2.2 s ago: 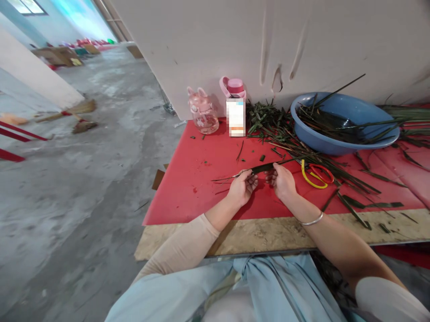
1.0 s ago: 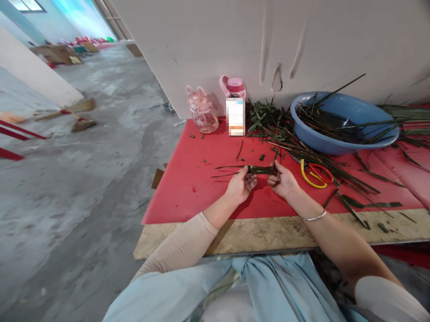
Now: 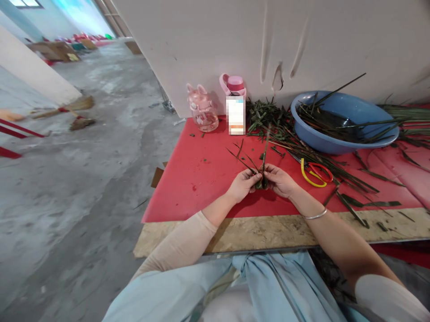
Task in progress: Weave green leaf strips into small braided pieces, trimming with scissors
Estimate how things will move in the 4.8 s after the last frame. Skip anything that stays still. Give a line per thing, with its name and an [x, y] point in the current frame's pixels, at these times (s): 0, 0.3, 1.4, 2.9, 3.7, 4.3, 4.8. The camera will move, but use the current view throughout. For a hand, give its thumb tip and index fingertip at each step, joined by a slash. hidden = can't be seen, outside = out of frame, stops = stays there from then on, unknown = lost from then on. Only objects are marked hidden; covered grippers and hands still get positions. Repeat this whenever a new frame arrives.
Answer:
folded green leaf piece: [261, 182] [261, 182] [262, 174] [259, 167] [253, 163] [255, 168] [256, 170]
yellow and red handled scissors: [312, 171] [312, 171] [312, 171] [312, 171] [317, 187] [280, 190] [282, 193]
left hand: [263, 174]/[260, 177] [264, 176]/[262, 175] [264, 178]/[259, 171] [259, 170]/[259, 168] [251, 166]/[253, 166] [255, 169]/[257, 169] [257, 171]/[258, 171]
right hand: [264, 173]/[262, 169] [264, 172]/[266, 172] [267, 165]/[270, 168] [269, 166]/[270, 160] [306, 193]/[305, 179] [273, 196]/[274, 193] [273, 191]/[284, 197]

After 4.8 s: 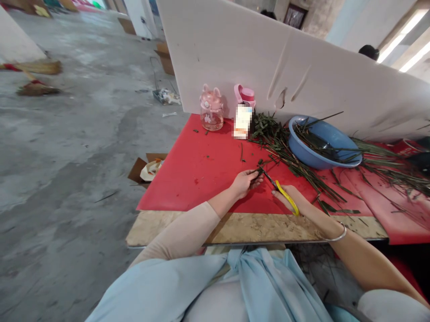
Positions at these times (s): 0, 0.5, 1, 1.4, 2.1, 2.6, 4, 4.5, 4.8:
folded green leaf piece: [259, 172] [260, 174] [259, 169] [254, 173] [263, 175] [256, 182] [258, 174] stops
yellow and red handled scissors: [282, 192] [287, 188] [295, 184] [300, 183] [300, 183] [300, 183] [293, 183] [263, 160] [281, 165]
left hand: [259, 173]/[260, 173] [262, 174]/[262, 173] [263, 173]/[260, 169] [263, 179]/[256, 163] [264, 177]/[254, 162] [256, 170]/[252, 176] [262, 173]/[259, 178] stops
right hand: [272, 191]/[280, 198] [280, 192]/[278, 185] [293, 184]/[294, 172] [262, 177]/[261, 177] [265, 175]/[263, 180] [260, 184]/[259, 187] [298, 189]/[294, 177] [269, 166]/[263, 158] [287, 169]/[280, 164]

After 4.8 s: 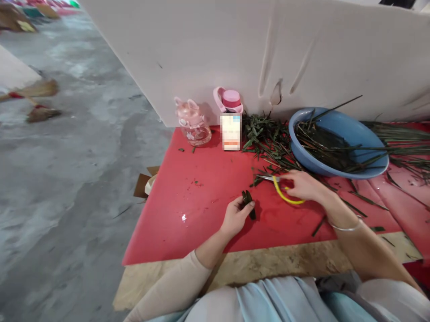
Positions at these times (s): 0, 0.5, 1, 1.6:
yellow and red handled scissors: [281, 185] [304, 211] [302, 203] [302, 205]
left hand: [255, 202]/[252, 206] [254, 201]/[252, 204] [254, 201]/[252, 201] [242, 194]/[242, 199]
right hand: [289, 189]/[280, 180] [314, 213]/[302, 199] [304, 208]/[303, 198] [255, 208]/[254, 210]

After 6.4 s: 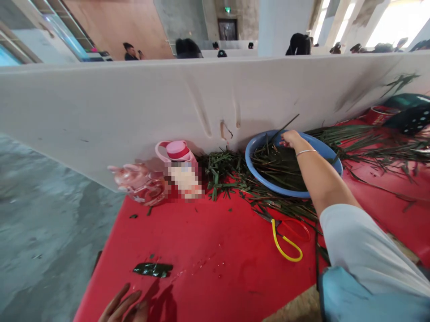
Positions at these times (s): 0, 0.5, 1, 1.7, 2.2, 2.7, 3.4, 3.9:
long green leaf strip: [275, 136] [271, 133] [310, 58] [232, 215] [236, 244] [221, 256] [190, 278] [205, 314]
right hand: [278, 135]/[279, 137] [271, 124]/[271, 127] [321, 39]/[315, 46] [238, 244]/[224, 237] [240, 234]/[237, 229] unknown

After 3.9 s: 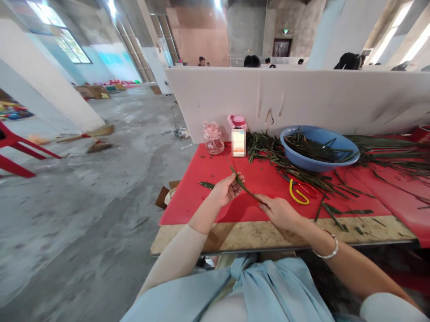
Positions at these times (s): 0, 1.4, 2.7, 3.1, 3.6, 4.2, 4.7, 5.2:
long green leaf strip: [247, 191] [237, 180] [245, 184] [245, 180] [248, 179] [252, 179] [254, 181] [256, 180]
left hand: [235, 174]/[239, 174] [256, 182]/[254, 181] [255, 184]/[253, 182] [250, 176]/[248, 181] [249, 176]/[246, 182] [252, 179]/[249, 180] [244, 176]/[245, 174] [243, 177]/[244, 174]
right hand: [262, 206]/[254, 195] [262, 188]/[265, 192] [259, 183]/[261, 182] [272, 173]/[271, 181] [268, 176]/[268, 178] [262, 180]/[264, 180] [260, 181]/[261, 183] [263, 179]/[265, 181]

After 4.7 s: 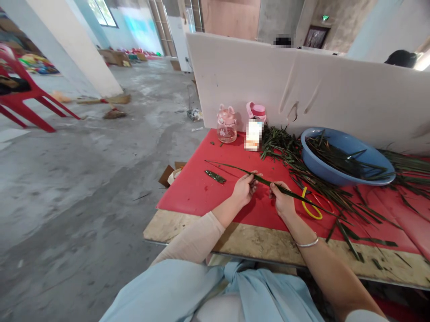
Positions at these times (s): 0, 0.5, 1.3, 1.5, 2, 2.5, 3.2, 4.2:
long green leaf strip: [265, 182] [268, 181] [266, 179] [274, 179] [279, 183] [286, 183] [291, 184] [286, 184]
left hand: [255, 174]/[256, 172] [253, 174]/[255, 172] [267, 183]/[266, 182] [274, 183]/[272, 183] [268, 179]/[267, 180] stops
right hand: [272, 184]/[273, 186] [276, 182]/[277, 185] [267, 177]/[268, 178] [275, 175]/[275, 177] [270, 179]/[271, 180] stops

